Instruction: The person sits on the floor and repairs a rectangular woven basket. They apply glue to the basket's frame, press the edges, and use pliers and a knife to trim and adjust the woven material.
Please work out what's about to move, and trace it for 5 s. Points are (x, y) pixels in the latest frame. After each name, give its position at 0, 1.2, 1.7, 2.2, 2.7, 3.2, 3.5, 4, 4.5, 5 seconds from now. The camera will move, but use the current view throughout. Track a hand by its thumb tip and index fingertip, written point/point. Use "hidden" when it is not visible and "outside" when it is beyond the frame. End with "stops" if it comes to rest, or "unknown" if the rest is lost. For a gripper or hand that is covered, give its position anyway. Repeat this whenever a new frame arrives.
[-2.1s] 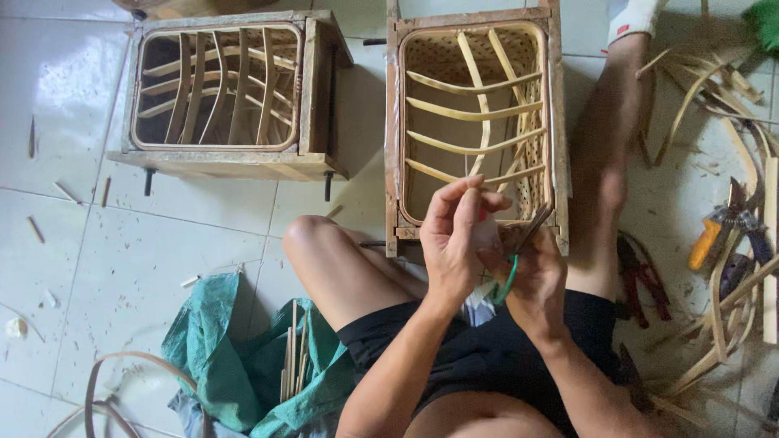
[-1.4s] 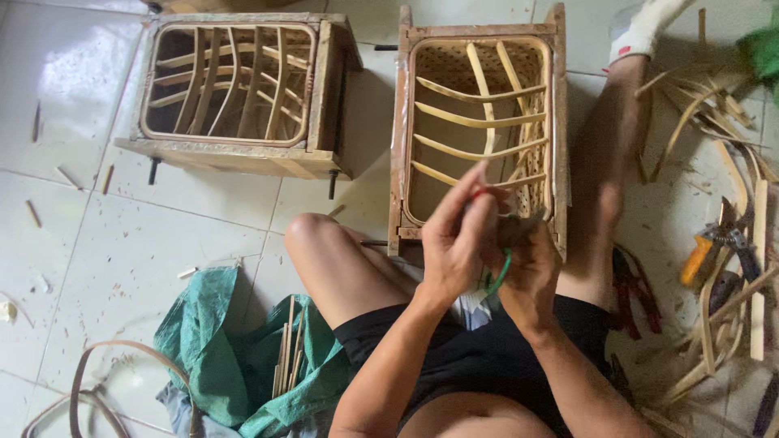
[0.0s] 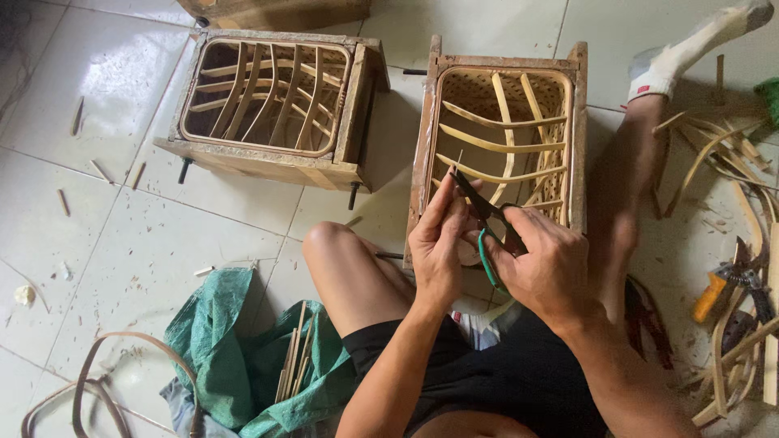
small glue bottle with red nozzle: (464, 213) (454, 225) (518, 213) (539, 231) (529, 207) (569, 92) (537, 77) (520, 72) stops
green-handled scissors: (486, 219) (711, 327) hidden hidden hidden hidden hidden hidden (687, 276) (687, 276)
left hand: (458, 209)/(451, 172) (440, 191)/(454, 176) (511, 177)/(532, 166) (534, 201)/(556, 201) (518, 183)/(525, 153) (421, 199)/(400, 174) (426, 227)/(412, 207) stops
right hand: (485, 238)/(505, 212) (687, 315)/(699, 324) (569, 270)/(566, 239) (533, 267)/(546, 226) (516, 224)/(531, 188) (561, 111)/(578, 86) (535, 92)/(541, 68) (521, 88)/(527, 63) stops

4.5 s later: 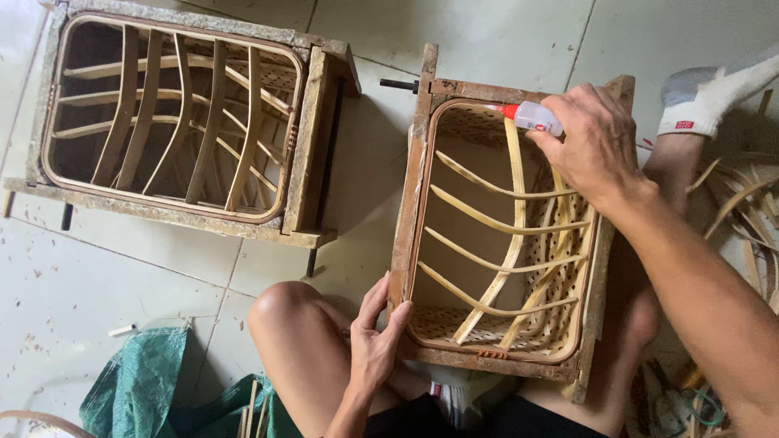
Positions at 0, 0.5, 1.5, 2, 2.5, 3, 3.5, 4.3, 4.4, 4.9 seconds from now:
small glue bottle with red nozzle: (533, 117) (536, 114) (573, 124) (597, 130) (623, 136) (644, 169) (607, 213) (602, 258) (600, 275) (593, 307)
right hand: (534, 135)/(545, 109) (535, 133)/(546, 107) (572, 141)/(586, 119) (598, 147)/(614, 126) (618, 150)/(636, 130) (633, 190)/(653, 179) (617, 215)/(599, 228) (611, 260)/(593, 272) (609, 277)/(591, 287) (602, 310)/(585, 319)

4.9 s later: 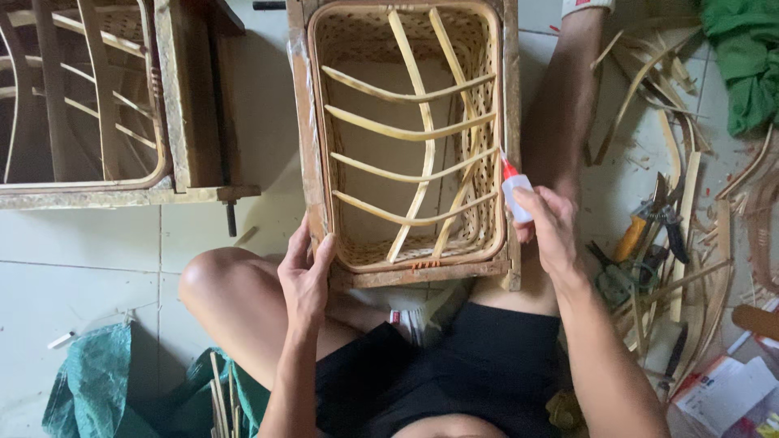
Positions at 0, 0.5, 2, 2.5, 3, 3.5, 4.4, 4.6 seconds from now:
small glue bottle with red nozzle: (517, 193) (517, 227) (517, 273) (502, 271) (481, 267) (460, 270) (433, 275) (425, 273)
left hand: (331, 241)/(313, 213) (330, 240)/(312, 213) (346, 270)/(318, 243) (349, 269)/(320, 241) (351, 273)/(321, 240) (355, 276)/(323, 238) stops
right hand: (524, 193)/(514, 208) (523, 226)/(515, 239) (521, 287)/(526, 259) (507, 288)/(510, 261) (488, 283)/(486, 257) (465, 285)/(462, 256) (436, 288)/(436, 261) (429, 287)/(428, 260)

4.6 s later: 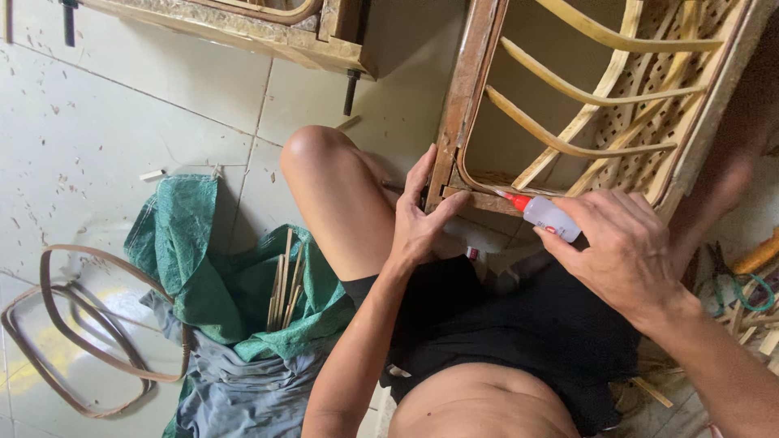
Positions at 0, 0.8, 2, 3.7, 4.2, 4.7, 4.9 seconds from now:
small glue bottle with red nozzle: (548, 217) (507, 94) (526, 38) hidden hidden outside outside
left hand: (463, 199)/(434, 148) (453, 173)/(433, 145) (453, 174)/(436, 145) (451, 179)/(435, 149) stops
right hand: (546, 234)/(559, 204) (528, 74)/(509, 64) (551, 13)/outside unknown

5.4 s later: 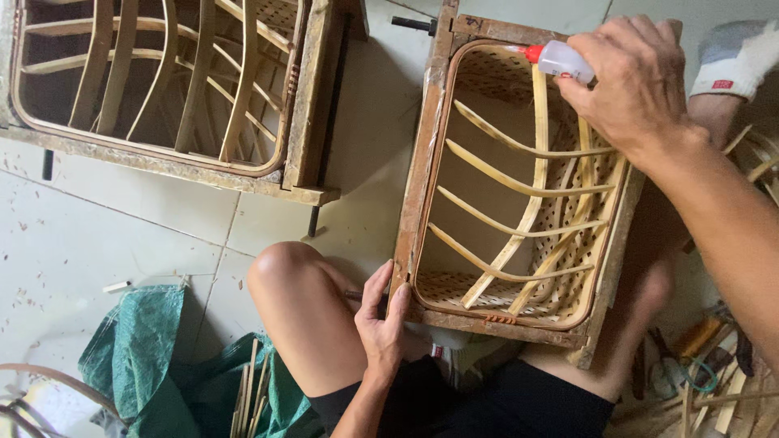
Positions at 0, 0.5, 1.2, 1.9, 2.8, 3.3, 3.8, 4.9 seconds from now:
small glue bottle with red nozzle: (561, 61) (595, 70) (649, 85) (637, 190) (643, 159) (626, 252) (611, 267) (586, 368)
right hand: (566, 79)/(577, 55) (601, 84)/(616, 64) (648, 98)/(664, 83) (644, 192)/(628, 193) (655, 159)/(631, 168) (636, 255)/(616, 255) (623, 271)/(603, 275) (580, 382)/(584, 365)

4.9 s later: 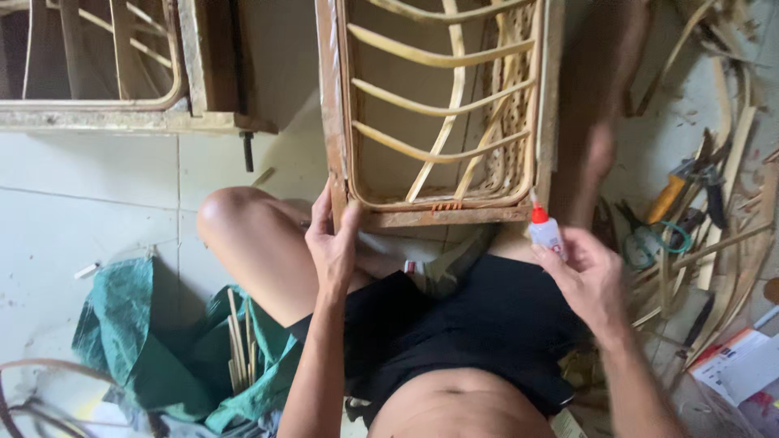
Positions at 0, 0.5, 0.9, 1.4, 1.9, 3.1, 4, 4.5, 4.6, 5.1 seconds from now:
small glue bottle with red nozzle: (545, 235) (544, 221) (534, 219) (513, 214) (490, 211) outside outside outside outside outside
left hand: (356, 205)/(333, 179) (372, 214)/(334, 179) (372, 214)/(335, 178) (378, 214)/(338, 176) (377, 215)/(339, 175) (336, 193)/(334, 178) stops
right hand: (541, 248)/(545, 235) (544, 237)/(554, 205) (537, 234)/(544, 204) (518, 229)/(520, 202) (495, 227)/(496, 198) outside outside outside outside outside

